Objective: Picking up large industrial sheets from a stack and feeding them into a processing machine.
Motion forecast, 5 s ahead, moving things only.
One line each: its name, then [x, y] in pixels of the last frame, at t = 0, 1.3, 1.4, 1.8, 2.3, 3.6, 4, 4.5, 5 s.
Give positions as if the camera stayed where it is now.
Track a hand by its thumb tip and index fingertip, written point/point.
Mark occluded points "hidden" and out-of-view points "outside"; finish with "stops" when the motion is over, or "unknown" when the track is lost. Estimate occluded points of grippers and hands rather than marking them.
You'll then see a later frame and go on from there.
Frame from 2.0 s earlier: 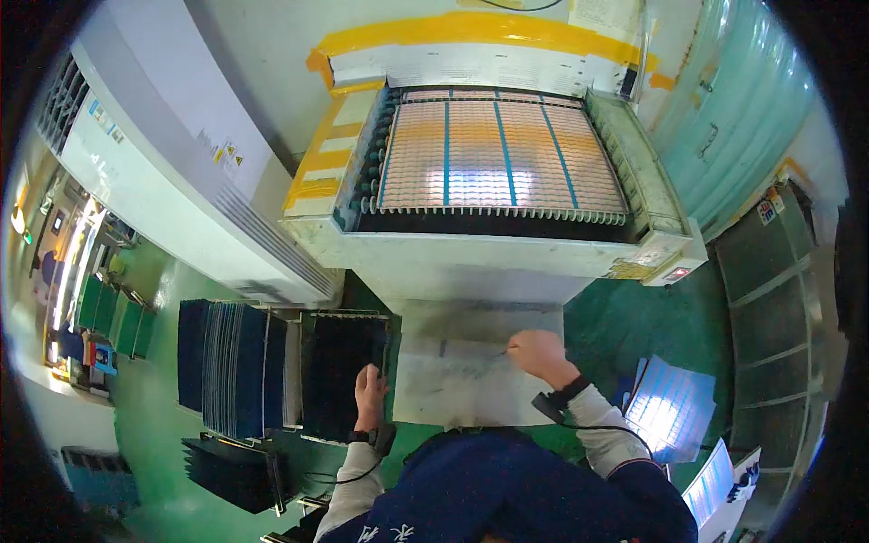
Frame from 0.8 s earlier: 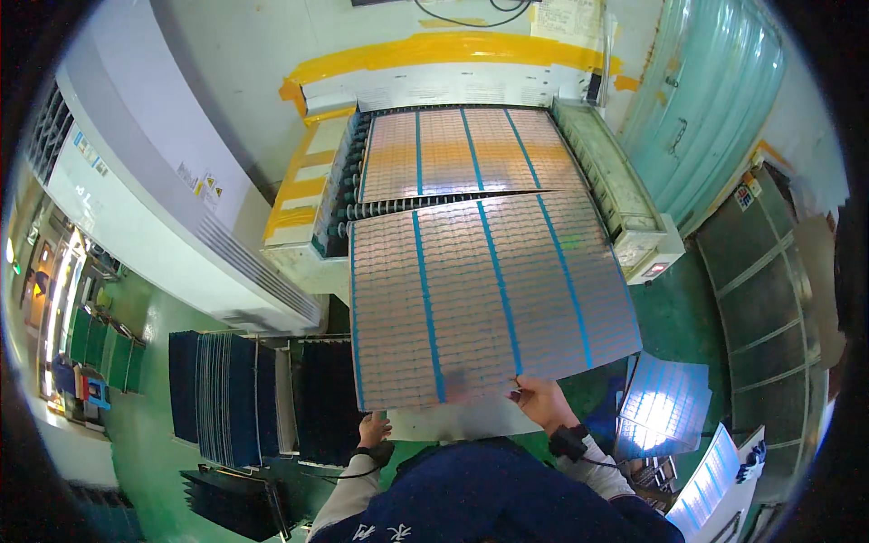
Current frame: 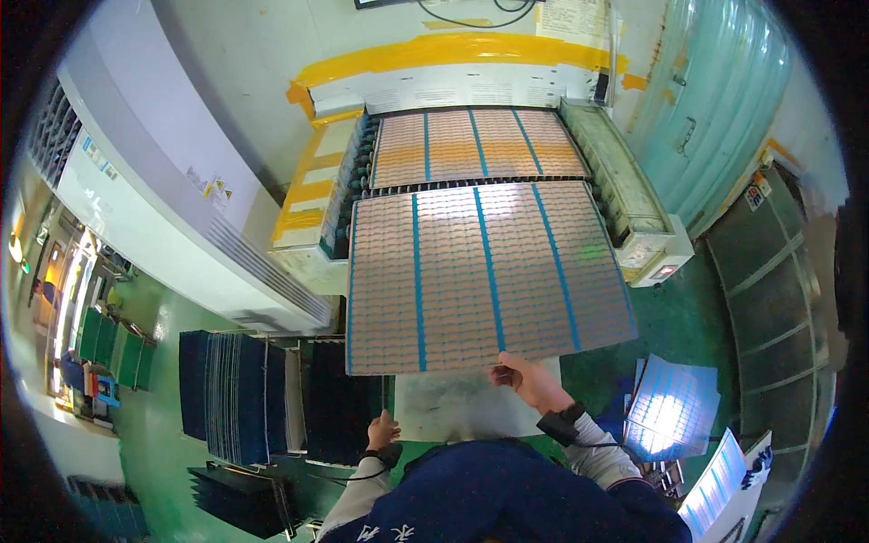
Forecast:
copper sheet with widely spaced blue stripes: [486, 274] [487, 237] [487, 234] [490, 222] [499, 222] hidden hidden hidden hidden
left hand: [383, 411]/[392, 419] [384, 416]/[390, 423] [385, 417]/[392, 425] [389, 419]/[395, 426] [408, 411]/[403, 403] [632, 354]/[623, 345] [633, 362]/[629, 360] [613, 365]/[608, 363] [584, 355]/[581, 358]
right hand: [508, 357]/[496, 364] [507, 308]/[494, 314] [504, 307]/[492, 312] [495, 296]/[485, 303] [502, 318]/[491, 320] [660, 449]/[658, 449] [662, 453]/[655, 457] [662, 443]/[656, 453] [682, 409]/[689, 416]

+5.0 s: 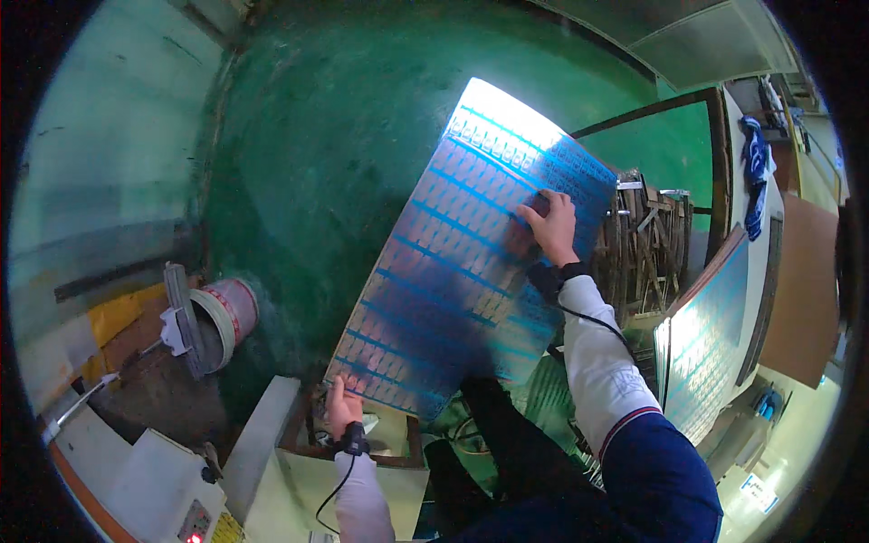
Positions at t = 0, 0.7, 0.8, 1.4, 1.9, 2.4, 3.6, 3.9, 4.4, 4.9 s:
stack of narrow blue-patterned copper sheets: [437, 292] [431, 298] [433, 298] [409, 350] [385, 433] [376, 492] [357, 505] [357, 512] [314, 527] [297, 521]
left hand: [337, 380]/[341, 377] [337, 377]/[349, 375] [335, 374]/[344, 374] [310, 423]/[319, 424] [311, 507]/[322, 507] outside [346, 528]/[353, 531] [352, 539]/[361, 541] outside outside
right hand: [523, 209]/[545, 193] [528, 202]/[550, 214] [531, 204]/[549, 218] [516, 245]/[530, 263] [477, 341]/[485, 344] [411, 429]/[421, 422] [356, 489]/[372, 481] [359, 485]/[377, 483] [307, 500]/[294, 483] [259, 499]/[262, 472]

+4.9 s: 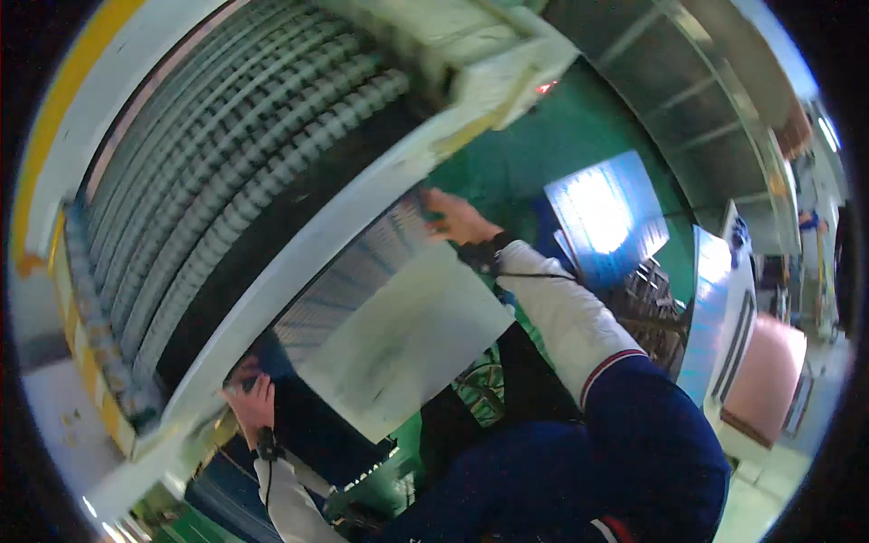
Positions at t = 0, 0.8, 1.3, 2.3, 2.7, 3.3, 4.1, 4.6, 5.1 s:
stack of large blue-patterned copper sheets: [606, 217] [613, 218] [630, 194] [609, 203] [609, 169] [557, 245] [448, 370] [419, 382] [413, 381]
left hand: [232, 388]/[242, 371] [535, 229]/[532, 240] [554, 226]/[545, 229] [545, 216]/[543, 228] [504, 205]/[494, 212] [418, 282]/[425, 290] [347, 408]/[353, 414] [342, 391]/[350, 400] [375, 461]/[376, 467]
right hand: [433, 194]/[424, 199] [637, 242]/[639, 252] [661, 215]/[669, 228] [665, 210]/[670, 226] [632, 190]/[633, 209] [603, 237]/[607, 255] [551, 294]/[557, 296] [549, 304]/[556, 305] [536, 288]/[554, 297]

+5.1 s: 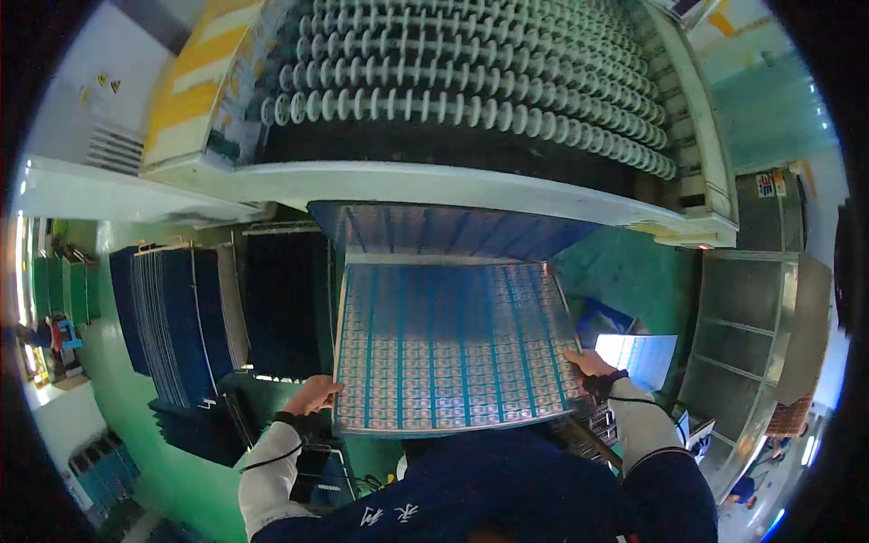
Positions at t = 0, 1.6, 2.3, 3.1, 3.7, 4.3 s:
stack of large blue-patterned copper sheets: [455, 346] [466, 220] [459, 237] [459, 249] [464, 245] [467, 233]
left hand: [343, 385]/[337, 391] [282, 193]/[297, 203] [296, 215]/[303, 211] [296, 272]/[291, 260] [291, 252]/[284, 239] [292, 240]/[286, 232]
right hand: [567, 352]/[571, 368] [587, 234]/[602, 215] [605, 257]/[618, 235] [511, 320]/[520, 279] [525, 313]/[537, 273] [619, 249]/[644, 232]

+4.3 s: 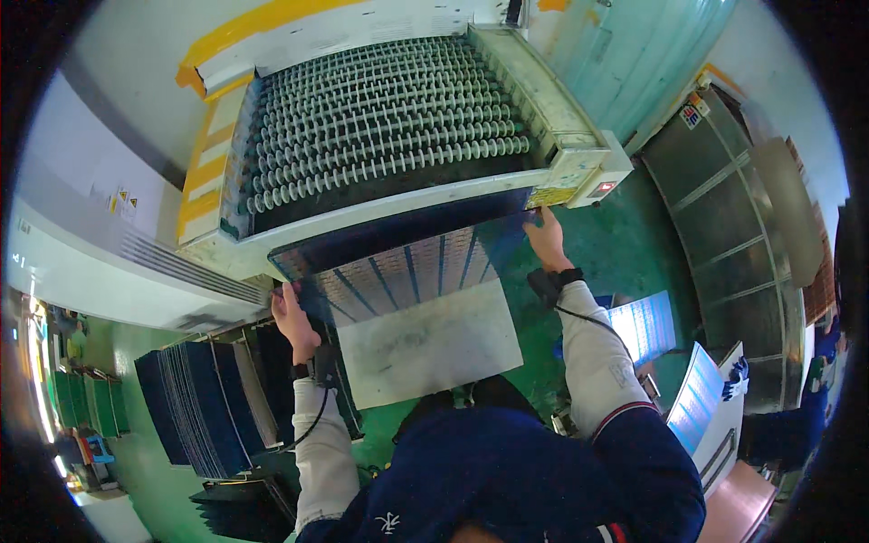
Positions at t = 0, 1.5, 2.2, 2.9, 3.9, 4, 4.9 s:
stack of large blue-patterned copper sheets: [407, 258] [387, 261] stops
large copper sheet with blue stripes: [410, 267] [388, 128] [371, 101] [352, 76] stops
large copper sheet with blue stripes: hidden hidden hidden [402, 261] [393, 261] [398, 262] [388, 275]
left hand: [286, 288]/[282, 288] [313, 396]/[318, 395] [332, 407]/[335, 404] [300, 297]/[293, 295] [291, 275]/[278, 279] [293, 273]/[282, 280] [317, 370]/[320, 368]
right hand: [528, 224]/[545, 202] [518, 182]/[518, 182] [383, 131]/[376, 141] [504, 202]/[496, 205] [523, 212]/[523, 200] [530, 210]/[534, 198] [466, 274]/[469, 263]

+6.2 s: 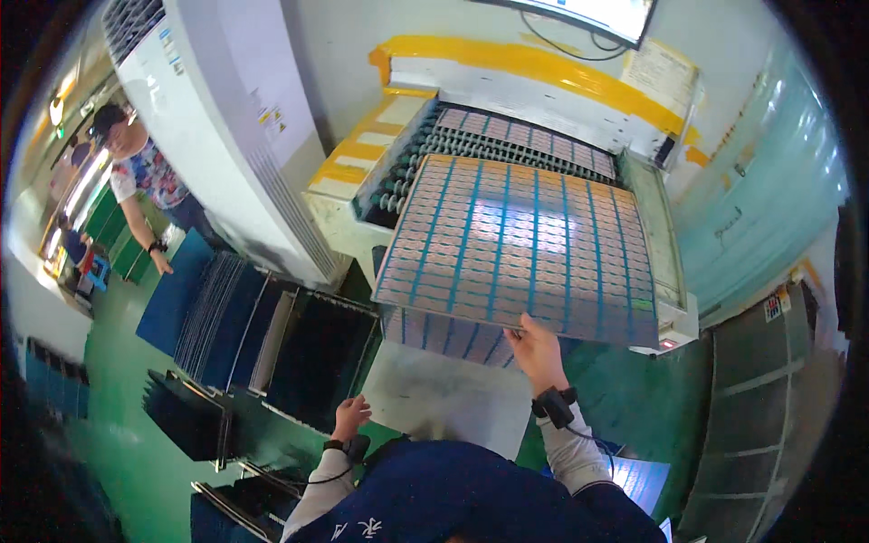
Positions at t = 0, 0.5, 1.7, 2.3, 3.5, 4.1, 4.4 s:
large copper sheet with blue stripes: [519, 247] [512, 216] [513, 188] stops
large copper sheet with blue stripes: [455, 337] [455, 337] [476, 317] [488, 327] [426, 375] [506, 294] [521, 245]
left hand: [360, 396]/[364, 400] [357, 392]/[361, 396] [381, 275]/[369, 260] [365, 286]/[360, 287] [354, 361]/[346, 353] [361, 383]/[364, 384] [366, 383]/[369, 386]
right hand: [529, 317]/[524, 315] [504, 276]/[495, 281] [582, 341]/[595, 329] [585, 347]/[606, 335] [456, 396]/[457, 392] [588, 351]/[591, 350] [589, 358]/[589, 345]

